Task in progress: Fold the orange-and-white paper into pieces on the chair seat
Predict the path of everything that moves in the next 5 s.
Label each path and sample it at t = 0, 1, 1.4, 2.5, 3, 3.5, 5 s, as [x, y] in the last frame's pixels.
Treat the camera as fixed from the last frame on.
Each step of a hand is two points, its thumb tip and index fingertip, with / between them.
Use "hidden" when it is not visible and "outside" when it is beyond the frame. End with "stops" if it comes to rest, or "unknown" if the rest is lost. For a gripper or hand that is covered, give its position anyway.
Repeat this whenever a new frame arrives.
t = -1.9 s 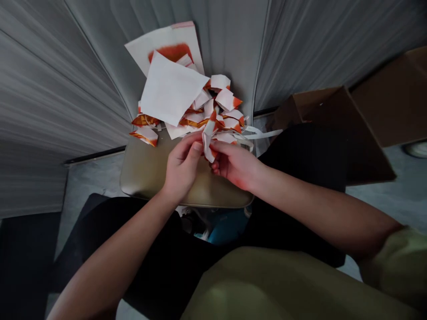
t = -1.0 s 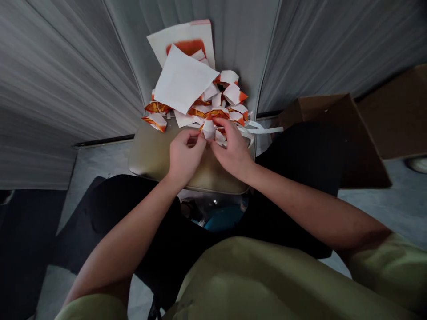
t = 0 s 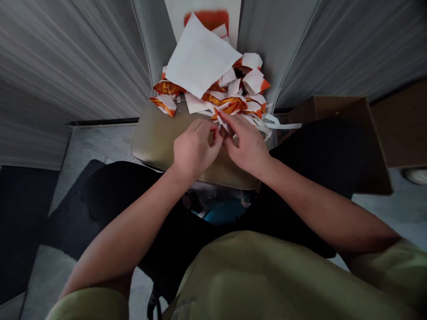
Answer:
folded orange-and-white paper piece: [220, 122] [223, 121] [223, 119] [222, 125] [225, 121] [232, 109] [248, 121]
left hand: [216, 132]/[217, 132] [220, 138]/[221, 137] [220, 135]/[222, 136] [221, 141]/[219, 138] [225, 142]/[224, 131] [234, 129]/[220, 103] [229, 122]/[226, 123]
right hand: [226, 135]/[213, 114] [230, 134]/[221, 115] [229, 126]/[224, 114] [233, 124]/[226, 123] [236, 121]/[228, 118] [238, 110]/[232, 103] [229, 130]/[227, 121]

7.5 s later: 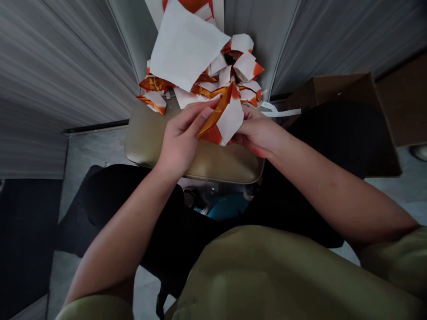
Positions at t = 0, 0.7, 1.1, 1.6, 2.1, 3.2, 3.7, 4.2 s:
folded orange-and-white paper piece: [223, 116] [225, 113] [223, 111] [227, 107] [230, 102] [244, 112] [225, 131] [221, 115]
left hand: [210, 110]/[217, 105] [210, 111]/[214, 104] [210, 112]/[205, 105] [214, 126]/[216, 107] [235, 133]/[231, 126] [224, 150]/[228, 148] [201, 140]/[205, 136] [217, 139]/[210, 124]
right hand: [214, 119]/[217, 119] [218, 104]/[212, 112] [217, 111]/[217, 115] [224, 110]/[226, 118] [225, 106]/[231, 118] [239, 121]/[237, 105] [245, 113]/[229, 111] [226, 114]/[221, 111]

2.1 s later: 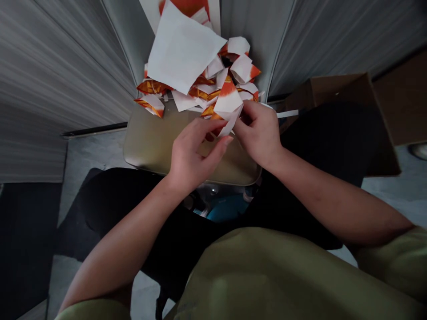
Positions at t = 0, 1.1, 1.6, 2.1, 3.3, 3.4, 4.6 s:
folded orange-and-white paper piece: [226, 105] [241, 116] [221, 134] [218, 118] [221, 120] stops
left hand: [232, 136]/[228, 130] [221, 153]/[225, 152] [199, 143]/[201, 140] [214, 142]/[206, 127] [211, 133]/[212, 134] [211, 133]/[212, 135] [209, 139]/[211, 136]
right hand: [222, 109]/[228, 121] [235, 124]/[234, 108] [242, 116]/[226, 114] [223, 118]/[218, 114] [220, 129]/[220, 110] [220, 131]/[220, 110] [221, 131]/[219, 114]

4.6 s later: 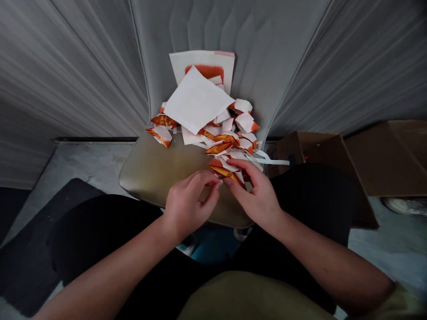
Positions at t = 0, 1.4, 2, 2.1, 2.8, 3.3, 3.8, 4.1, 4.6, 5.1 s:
folded orange-and-white paper piece: [226, 171] [225, 172] [224, 174] [224, 174] [226, 177] [225, 179] [228, 180] [228, 183] [225, 185] [223, 183]
left hand: [214, 184]/[217, 183] [217, 184]/[221, 183] [218, 183]/[224, 178] [219, 183]/[221, 180] [217, 183]/[217, 184] [215, 180]/[215, 180] [219, 184]/[216, 177] [218, 183]/[217, 182] [223, 182]/[220, 174] [219, 182]/[221, 179]
right hand: [226, 178]/[225, 162] [224, 176]/[221, 167] [224, 176]/[218, 169] [224, 177]/[219, 169] [223, 182]/[218, 170] [225, 186]/[216, 171] [226, 183]/[218, 186] [225, 185]/[219, 189] [224, 184]/[218, 188] [227, 182]/[223, 188]

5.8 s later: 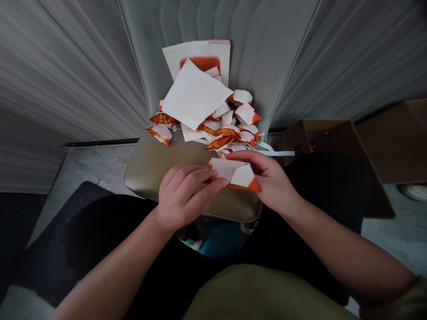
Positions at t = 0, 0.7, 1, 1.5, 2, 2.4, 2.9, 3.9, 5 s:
folded orange-and-white paper piece: [233, 174] [227, 173] [225, 173] [227, 173] [228, 168] [227, 169] [226, 169] [228, 174] [225, 183]
left hand: [212, 185]/[224, 183] [227, 186]/[223, 169] [219, 179]/[223, 164] [222, 185]/[225, 170] [222, 183]/[225, 167] [219, 181]/[223, 167] [220, 179]/[221, 167] [221, 182]/[226, 182] [221, 187]/[224, 183]
right hand: [227, 177]/[224, 158] [232, 177]/[220, 155] [232, 180]/[217, 155] [231, 172]/[221, 154] [236, 167]/[224, 151] [231, 172]/[221, 148] [228, 173]/[218, 151] [228, 170]/[223, 155] [227, 181]/[224, 184]

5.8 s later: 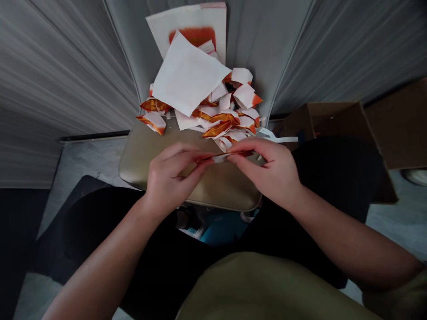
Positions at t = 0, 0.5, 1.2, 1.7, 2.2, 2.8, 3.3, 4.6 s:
left hand: [210, 161]/[212, 157] [217, 169]/[223, 159] [227, 164]/[219, 154] [215, 161]/[212, 147] [216, 162]/[213, 155] [211, 161]/[212, 161] [211, 165]/[215, 164] [217, 166]/[219, 163]
right hand: [228, 154]/[227, 150] [231, 146]/[232, 143] [222, 156]/[222, 150] [224, 156]/[222, 133] [222, 155]/[230, 134] [228, 151]/[230, 146] [235, 162]/[223, 160] [231, 160]/[225, 164]

